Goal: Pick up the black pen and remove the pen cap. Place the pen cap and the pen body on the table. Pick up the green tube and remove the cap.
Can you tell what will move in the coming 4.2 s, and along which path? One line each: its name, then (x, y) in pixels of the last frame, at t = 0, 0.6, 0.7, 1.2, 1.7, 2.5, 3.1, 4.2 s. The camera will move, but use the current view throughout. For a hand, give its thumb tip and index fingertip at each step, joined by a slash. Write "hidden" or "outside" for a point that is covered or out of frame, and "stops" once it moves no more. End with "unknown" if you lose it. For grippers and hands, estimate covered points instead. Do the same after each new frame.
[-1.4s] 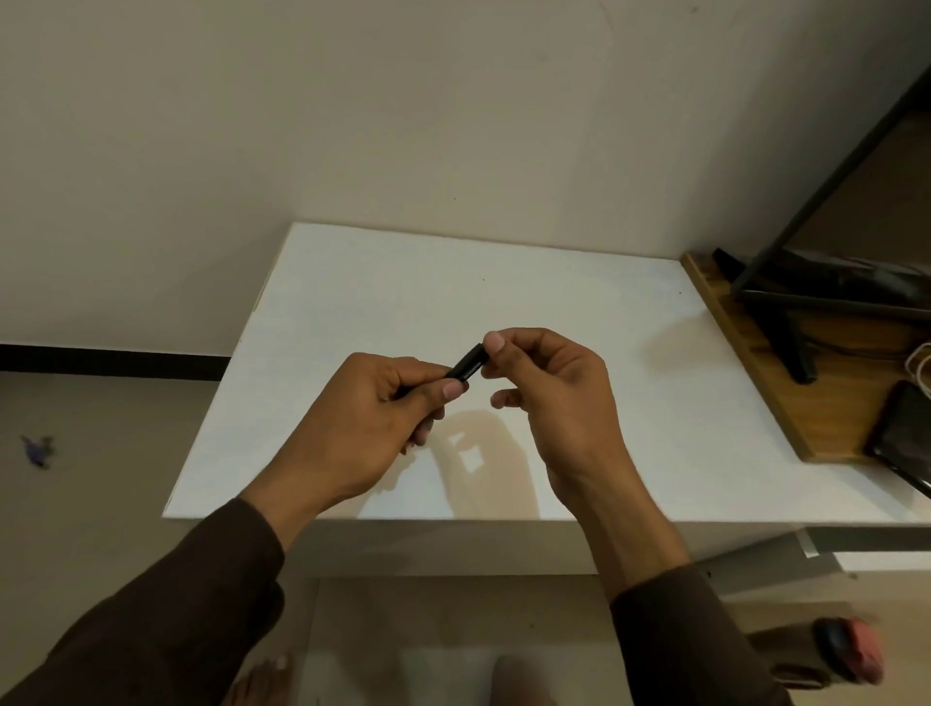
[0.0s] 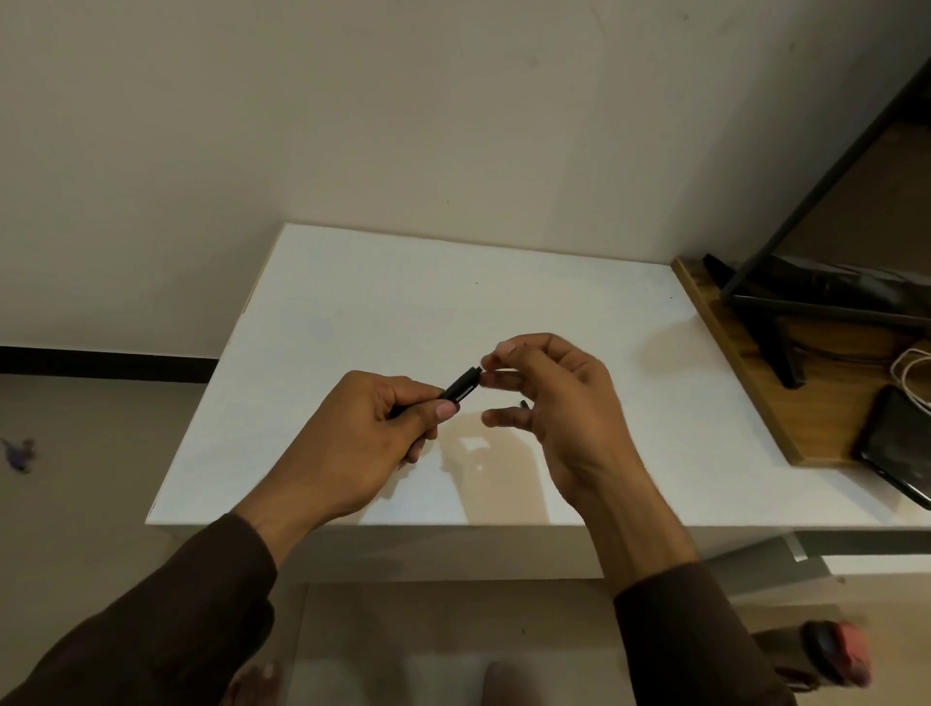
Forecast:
black mechanical pen: (433, 405) (407, 425) (411, 426) (439, 428) (471, 446) stops
green tube: (406, 427) (406, 427) (406, 427) (406, 427) (406, 427) (419, 390) (433, 413) (446, 385)
small green tube cap: (405, 386) (405, 386) (405, 386) (405, 386) (405, 386) (425, 362) (413, 379) (407, 383)
left hand: (443, 401)/(462, 411) (427, 388)/(435, 394) (426, 391)/(431, 394) (435, 395)/(439, 396) (375, 397)/(375, 398) (431, 392)/(408, 410) (403, 364)/(413, 371) (395, 387)/(428, 390)
right hand: (508, 353)/(497, 359) (534, 428)/(541, 436) (533, 426)/(545, 441) (435, 371)/(433, 381) (459, 397)/(475, 420) (432, 361)/(447, 385) (422, 382)/(412, 389) (435, 377)/(432, 376)

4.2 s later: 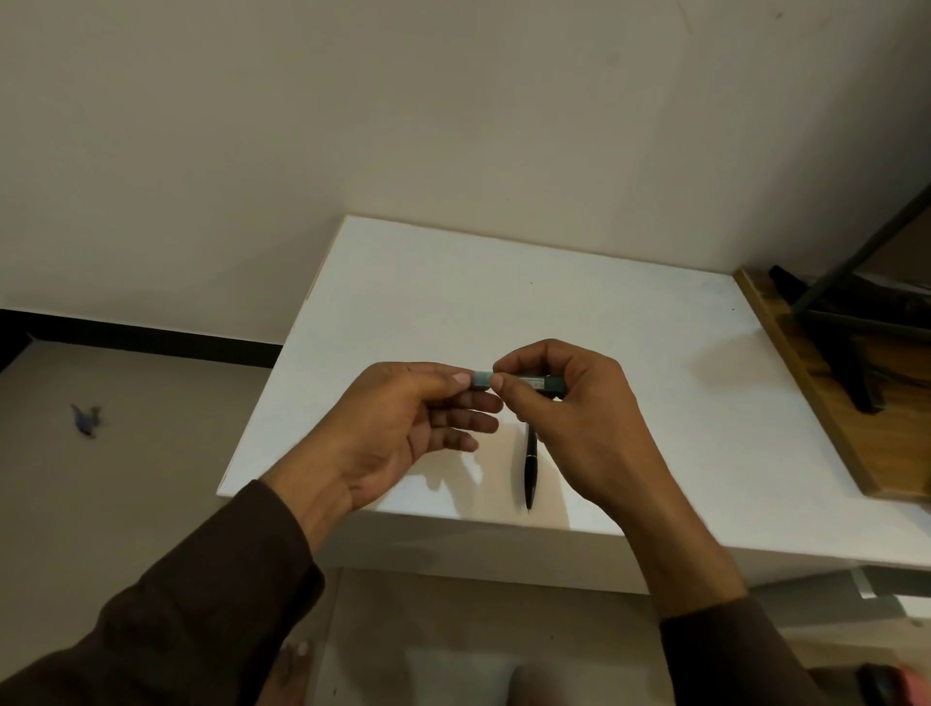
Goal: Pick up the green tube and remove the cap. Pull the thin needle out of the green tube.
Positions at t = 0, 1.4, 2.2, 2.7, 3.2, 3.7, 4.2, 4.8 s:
green tube: (524, 383) (517, 373) (515, 367) (515, 364) (517, 365) (521, 367) (512, 373) (504, 387)
small green tube cap: (473, 378) hidden (427, 410) stops
thin needle-like lead: hidden (482, 354) (484, 332) (485, 329) (477, 315) (467, 306) (474, 328) (460, 352)
thin needle-like lead: hidden hidden hidden hidden hidden (460, 297) (472, 323) (464, 316)
left hand: (458, 382)/(490, 387) (463, 348)/(469, 355) (454, 315)/(465, 327) (456, 302)/(462, 310) (441, 279)/(442, 296) (419, 264)/(423, 284) (438, 292)/(440, 306) (432, 281)/(432, 299)
right hand: (501, 374)/(498, 373) (514, 372)/(518, 361) (508, 364)/(500, 345) (510, 362)/(503, 341) (510, 361)/(506, 343) (510, 369)/(510, 348) (511, 365)/(496, 355) (499, 373)/(489, 372)

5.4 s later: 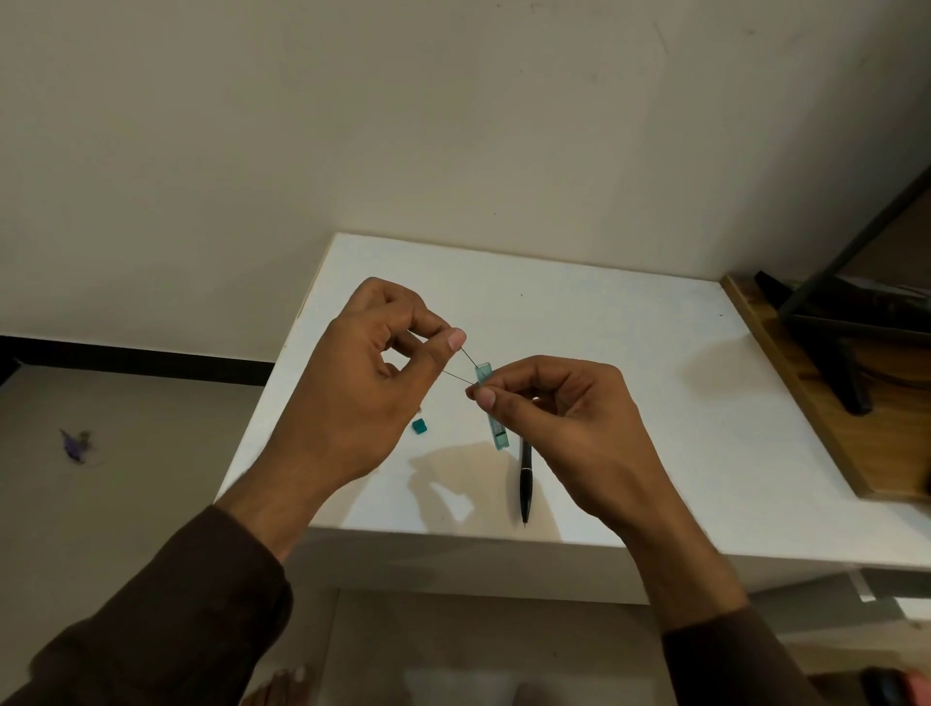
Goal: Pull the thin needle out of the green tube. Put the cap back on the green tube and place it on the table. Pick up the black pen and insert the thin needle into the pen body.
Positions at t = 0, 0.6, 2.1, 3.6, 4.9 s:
green tube: (492, 406) (494, 397) (369, 380) (437, 400) (411, 423)
small green tube cap: (419, 426) (419, 426) (419, 421) (453, 365) (421, 392)
thin needle-like lead: (452, 376) (448, 357) (385, 405) (447, 422) (539, 343)
left hand: (456, 329)/(452, 344) (412, 318)/(442, 322) (367, 393)/(377, 378) (430, 415)/(447, 402) (420, 417)/(396, 440)
right hand: (485, 388)/(477, 391) (491, 381)/(481, 380) (425, 414)/(419, 398) (462, 372)/(449, 361) (543, 369)/(538, 371)

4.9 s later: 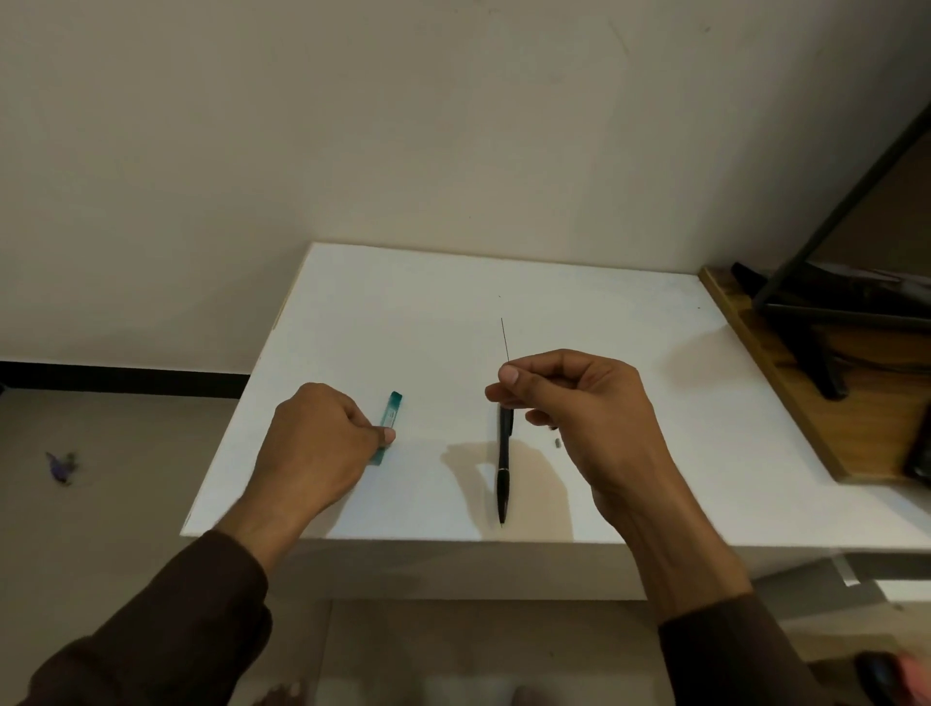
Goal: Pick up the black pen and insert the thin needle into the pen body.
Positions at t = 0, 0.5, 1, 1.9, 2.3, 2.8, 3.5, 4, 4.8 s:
black mechanical pen: (505, 456) (505, 456) (506, 421) (449, 388) (462, 384) (466, 384) (470, 381) (469, 378) (465, 375)
thin needle-like lead: (505, 344) (545, 335) (571, 334) (552, 321) (550, 320) (558, 317) (558, 312) (543, 316) hidden
left hand: (395, 423)/(372, 447) (526, 420)/(492, 441) (515, 409)/(499, 425) (455, 386)/(459, 373) (459, 390)/(469, 372) (461, 392)/(472, 376) (462, 390)/(474, 372) (468, 385)/(478, 371) (464, 383)/(472, 364)
right hand: (509, 369)/(505, 371) (540, 369)/(541, 361) (557, 362)/(553, 358) (559, 321)/(574, 291) (563, 313)/(582, 282) (564, 312)/(599, 290) (547, 318)/(580, 294) (538, 325)/(557, 307) (531, 332)/(525, 323)

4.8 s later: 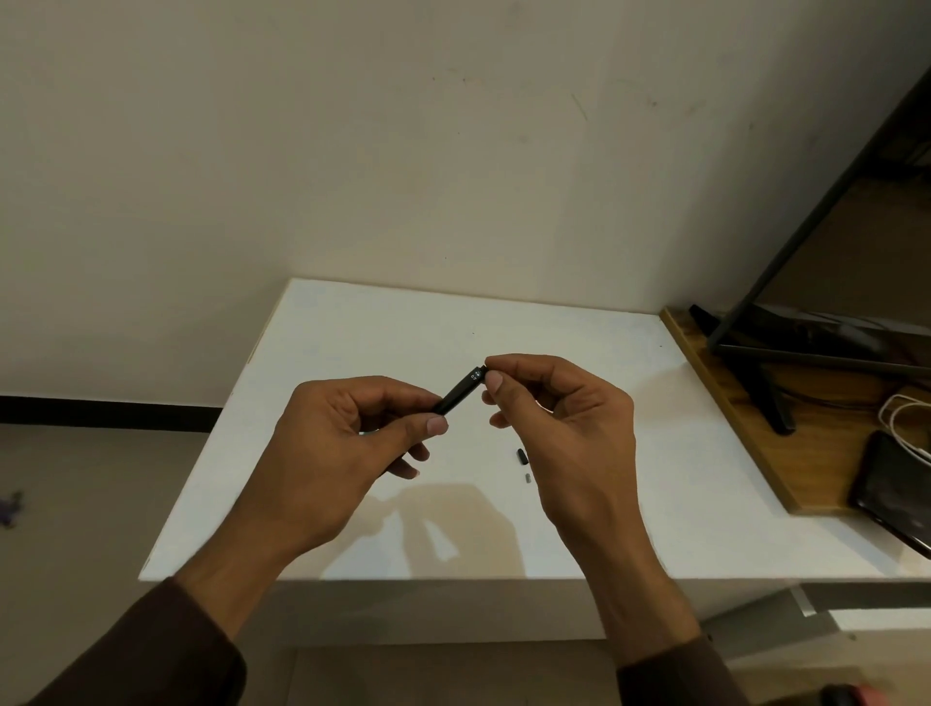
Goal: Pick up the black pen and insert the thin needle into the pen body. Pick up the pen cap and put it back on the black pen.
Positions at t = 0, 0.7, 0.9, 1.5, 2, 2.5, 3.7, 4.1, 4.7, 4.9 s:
black mechanical pen: (435, 413) (432, 420) (431, 420) (414, 428) (415, 428) (441, 430) (439, 433) (440, 437) (432, 434) (429, 432)
small black pen cap: (522, 457) (522, 457) (522, 457) (522, 457) (522, 457) hidden hidden hidden (517, 456) (500, 413)
tiny gray eraser plug: (528, 477) (528, 477) (528, 477) (524, 478) (506, 398) (495, 383) (497, 394) (498, 397) (484, 391) (481, 390)
left hand: (434, 421)/(443, 402) (432, 424)/(439, 410) (429, 424)/(437, 412) (420, 421)/(428, 415) (420, 421)/(431, 414) (436, 433)/(452, 425) (436, 432)/(455, 418) (438, 438)/(456, 428) (427, 439)/(442, 435) (424, 434)/(439, 429)
right hand: (498, 372)/(491, 364) (521, 380)/(517, 374) (526, 385)/(520, 378) (525, 470)/(527, 478) (518, 395)/(511, 386) (507, 378)/(492, 377) (500, 410)/(486, 400) (502, 410)/(486, 401) (520, 457)/(516, 456) (503, 416)/(503, 411)

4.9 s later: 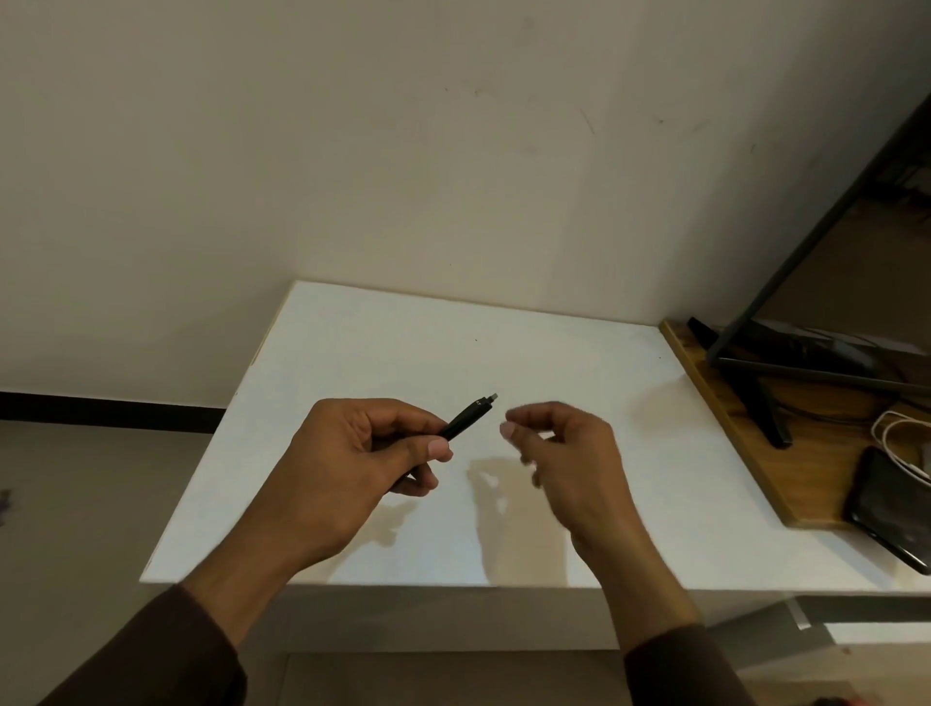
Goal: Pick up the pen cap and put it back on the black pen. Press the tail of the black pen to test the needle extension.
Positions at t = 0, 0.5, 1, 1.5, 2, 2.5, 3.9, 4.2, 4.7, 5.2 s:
black mechanical pen: (439, 438) (439, 436) (439, 437) (442, 440) (438, 444) (546, 433) (574, 425) stops
small black pen cap: (508, 421) (501, 395) (494, 398) (499, 407) (496, 386) (615, 385) (653, 380) stops
left hand: (435, 440)/(450, 436) (437, 438)/(452, 431) (436, 441)/(451, 433) (433, 441)/(450, 438) (436, 431)/(458, 433) (417, 422)/(440, 429) (394, 408)/(417, 419) stops
right hand: (509, 424)/(509, 419) (520, 390)/(508, 380) (512, 395)/(493, 383) (498, 399)/(485, 394) (467, 403)/(444, 395) (621, 369)/(583, 417) (650, 377)/(615, 422) (648, 376)/(615, 422) (652, 377)/(617, 425) (656, 375)/(619, 422)

